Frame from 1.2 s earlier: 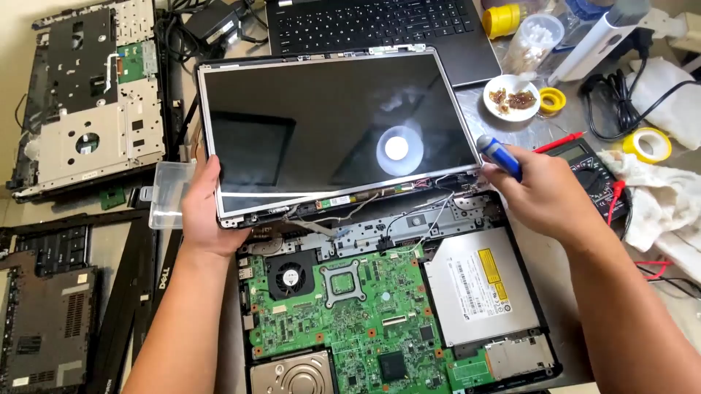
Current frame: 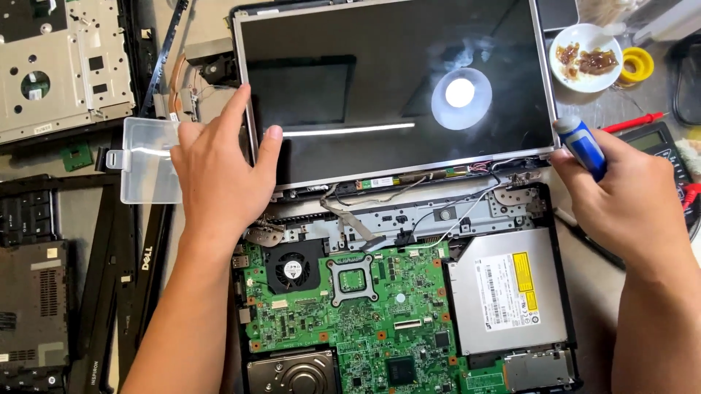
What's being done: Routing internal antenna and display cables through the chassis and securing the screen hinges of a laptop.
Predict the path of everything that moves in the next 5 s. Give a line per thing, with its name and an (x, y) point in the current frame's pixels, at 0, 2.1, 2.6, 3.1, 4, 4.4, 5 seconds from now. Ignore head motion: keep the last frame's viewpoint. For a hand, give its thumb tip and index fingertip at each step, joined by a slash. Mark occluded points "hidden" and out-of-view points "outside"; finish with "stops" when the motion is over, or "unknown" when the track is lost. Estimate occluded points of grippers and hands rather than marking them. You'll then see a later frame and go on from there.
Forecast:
blue and grey screwdriver: (586, 151) hidden hidden (284, 37) (136, 87) (150, 91) (148, 92)
left hand: (272, 129)/(246, 88) (248, 234)/(246, 208) (136, 175)/(135, 153) (179, 167)/(176, 153) (173, 161)/(159, 148) stops

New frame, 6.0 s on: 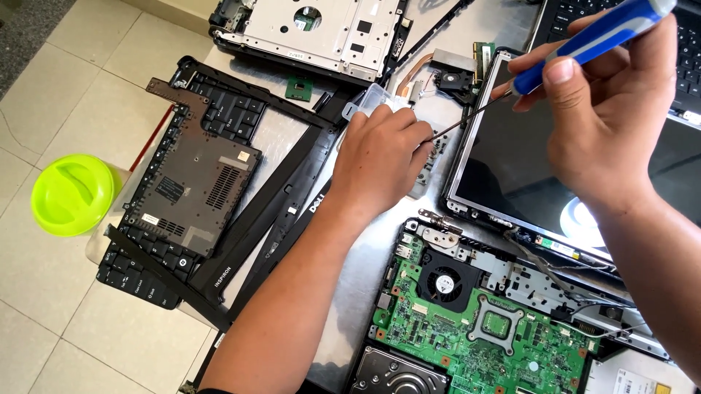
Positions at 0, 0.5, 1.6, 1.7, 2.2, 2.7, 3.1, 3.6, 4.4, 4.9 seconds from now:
blue and grey screwdriver: (542, 74) (592, 87) outside outside outside (696, 221) (615, 253) (557, 253) (570, 247) (570, 259)
small metal screw: (422, 143) (445, 140) (504, 173) (502, 175) (501, 182) (489, 225) (461, 242) (447, 250) (441, 253) (452, 265)
left hand: (428, 141)/(424, 144) (451, 160)/(444, 144) (503, 183)/(493, 166) (504, 184)/(495, 167) (503, 186)/(501, 168) (483, 231)/(477, 212) (453, 253)/(446, 237) (441, 265)/(442, 249) (428, 247)/(435, 243) (431, 244)/(432, 246)
right hand: (550, 61)/(582, 36) (631, 69)/(647, 47) outside outside outside (681, 213)/outside (618, 268)/outside (538, 262)/(611, 239) (567, 253)/(641, 230) (569, 269)/(645, 243)

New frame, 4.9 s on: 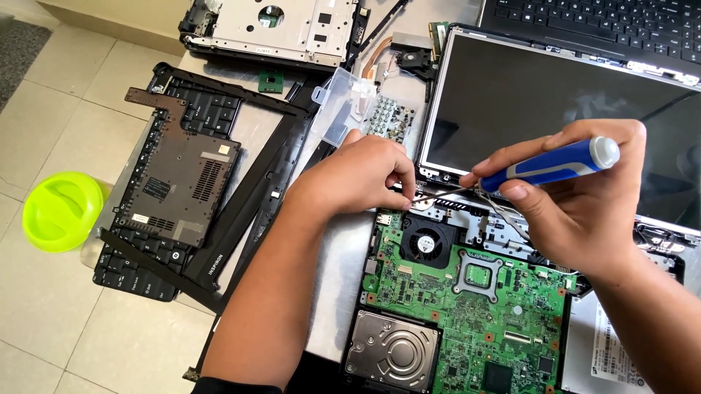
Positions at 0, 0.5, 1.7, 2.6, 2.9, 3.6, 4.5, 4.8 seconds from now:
blue and grey screwdriver: (509, 178) (504, 178) (453, 162) (442, 160) (444, 165) (448, 159) (457, 160) (453, 161)
small metal screw: (413, 204) (413, 200) (398, 190) (390, 187) stops
left hand: (405, 207)/(406, 208) (405, 203)/(405, 208) (409, 195)/(412, 186) stops
right hand: (510, 188)/(565, 150) (499, 195)/(552, 153) (509, 163)/(499, 118) (508, 159)/(492, 130) (511, 162)/(507, 133) (484, 157)/(518, 124) (502, 158)/(532, 133) (501, 155)/(520, 129)

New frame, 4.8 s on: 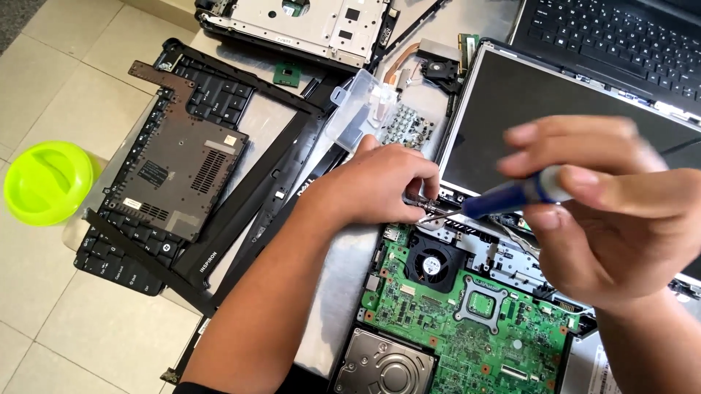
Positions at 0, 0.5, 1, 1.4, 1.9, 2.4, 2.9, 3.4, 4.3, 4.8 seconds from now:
blue and grey screwdriver: (493, 201) (500, 198) (494, 209) (489, 207) (545, 67) (496, 81) (552, 79) (582, 88) outside outside
small metal screw: (419, 222) (427, 225) (435, 235) (431, 243) hidden hidden hidden hidden hidden hidden
small metal screw: hidden hidden hidden hidden hidden hidden (420, 127) (429, 133) (465, 130) (506, 165)
left hand: (421, 216)/(425, 207) (423, 214)/(426, 207) (425, 213)/(428, 208) (424, 214)/(423, 208) (409, 159)/(409, 154) (396, 135)/(403, 131) (416, 144)/(421, 117) (423, 136)/(424, 141) (460, 138)/(449, 134) (490, 172)/(476, 156)
right hand: (548, 203)/(580, 181) (539, 205)/(601, 176) (504, 232)/(554, 200) (493, 224)/(547, 188) (546, 77)/(669, 6) (495, 91)/(551, 45) (568, 81)/(696, 21) (605, 88)/outside (698, 155)/outside outside

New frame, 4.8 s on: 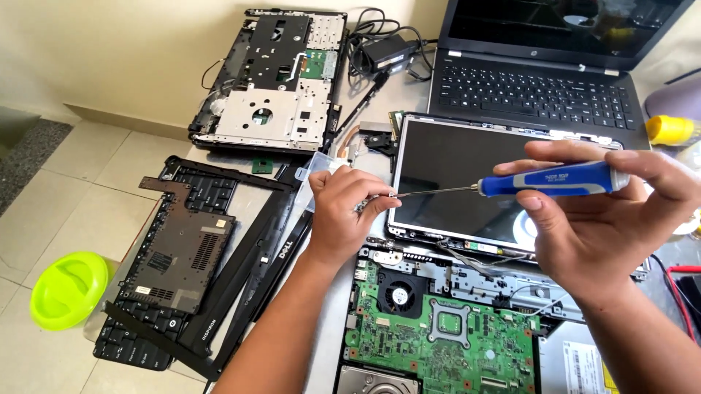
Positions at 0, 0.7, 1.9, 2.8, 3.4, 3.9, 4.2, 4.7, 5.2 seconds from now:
blue and grey screwdriver: (510, 185) outside outside outside outside outside outside outside outside
small metal screw: (394, 196) (540, 212) outside outside outside outside (699, 266) (697, 264) outside
left hand: (401, 204)/(392, 195) (421, 220)/(413, 188) (395, 194)/(389, 191) (391, 189)/(388, 184) (395, 188)/(394, 181) (396, 191)/(393, 187) stops
right hand: (527, 199)/(612, 169) outside outside outside outside outside outside outside outside

